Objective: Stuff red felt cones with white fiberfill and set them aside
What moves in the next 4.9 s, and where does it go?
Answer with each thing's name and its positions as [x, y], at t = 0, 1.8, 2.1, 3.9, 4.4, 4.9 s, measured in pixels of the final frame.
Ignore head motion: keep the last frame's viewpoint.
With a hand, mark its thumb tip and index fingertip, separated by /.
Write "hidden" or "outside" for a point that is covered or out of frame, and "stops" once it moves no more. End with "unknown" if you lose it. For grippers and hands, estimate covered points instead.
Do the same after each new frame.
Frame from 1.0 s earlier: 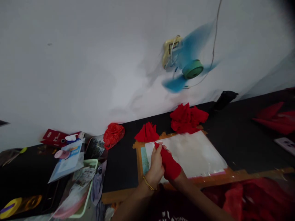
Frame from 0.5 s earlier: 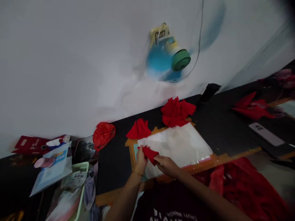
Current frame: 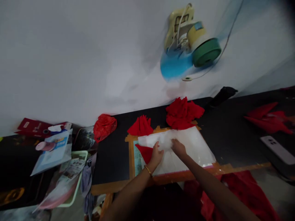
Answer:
right hand: [173, 146]/[170, 143] [185, 140]/[182, 139] [167, 147]/[167, 135] [162, 149]/[162, 142] [170, 146]/[169, 148] [173, 148]/[173, 144]

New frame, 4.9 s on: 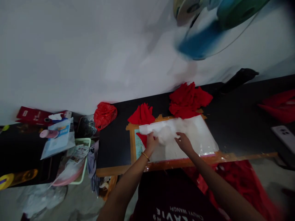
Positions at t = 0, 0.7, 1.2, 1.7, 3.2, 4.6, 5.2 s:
red felt cone: [143, 139] [143, 139] [143, 139] [143, 139] [146, 137] [183, 148] [155, 147]
white fiberfill tuft: [166, 136] [165, 139] [161, 142] [164, 140] [168, 147] [165, 144] [153, 142]
left hand: [157, 138]/[155, 133] [156, 142]/[159, 141] [158, 145]/[161, 143] [162, 146]/[162, 136] [150, 146]/[152, 145] [157, 143]/[158, 144] [150, 132]/[150, 128]
right hand: [175, 138]/[175, 134] [174, 140]/[173, 138] [165, 143]/[158, 138] unknown

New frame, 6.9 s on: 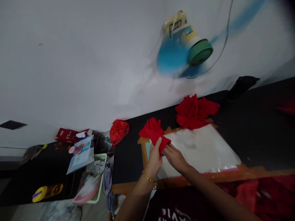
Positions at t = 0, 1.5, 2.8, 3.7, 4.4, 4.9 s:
red felt cone: [160, 142] [164, 142] [165, 149] [165, 154] [165, 150] [165, 147]
white fiberfill tuft: hidden hidden hidden hidden [165, 151] [174, 149]
left hand: [161, 138]/[161, 136] [165, 141]/[165, 139] [169, 144]/[163, 136] [169, 146]/[163, 141] unknown
right hand: [165, 152]/[159, 150] [164, 150]/[165, 151] [165, 160]/[161, 154] [162, 162]/[157, 153] [170, 160]/[163, 154] [169, 162]/[161, 153]

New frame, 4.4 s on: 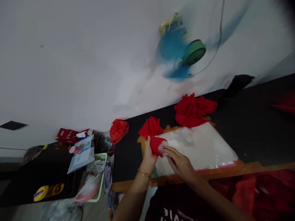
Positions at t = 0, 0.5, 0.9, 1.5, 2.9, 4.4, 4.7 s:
red felt cone: [163, 146] [163, 144] [163, 141] [161, 141] [160, 143] [166, 144] [163, 143]
white fiberfill tuft: [163, 148] [172, 146] hidden hidden hidden hidden [170, 146]
right hand: [168, 156]/[161, 151] [167, 158]/[160, 150] [164, 145]/[162, 149] [164, 153]/[159, 150] [162, 155]/[159, 152] [170, 144]/[168, 143] [170, 145]/[168, 137]

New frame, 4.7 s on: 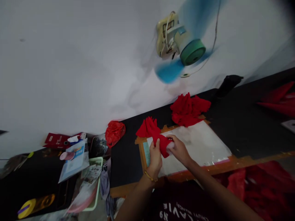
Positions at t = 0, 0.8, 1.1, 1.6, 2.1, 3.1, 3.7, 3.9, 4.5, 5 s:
red felt cone: [163, 144] [160, 139] [164, 140] [166, 142] [164, 142] [166, 144] [164, 147] [166, 148] [170, 146] [162, 141]
right hand: [170, 146]/[168, 138] [171, 152]/[165, 146] [171, 147]/[167, 143] [170, 156]/[168, 156] [172, 151]/[166, 146] [172, 151]/[170, 152] [170, 160]/[165, 155] [167, 162]/[161, 152] [167, 150]/[161, 139] [176, 156]/[170, 149]

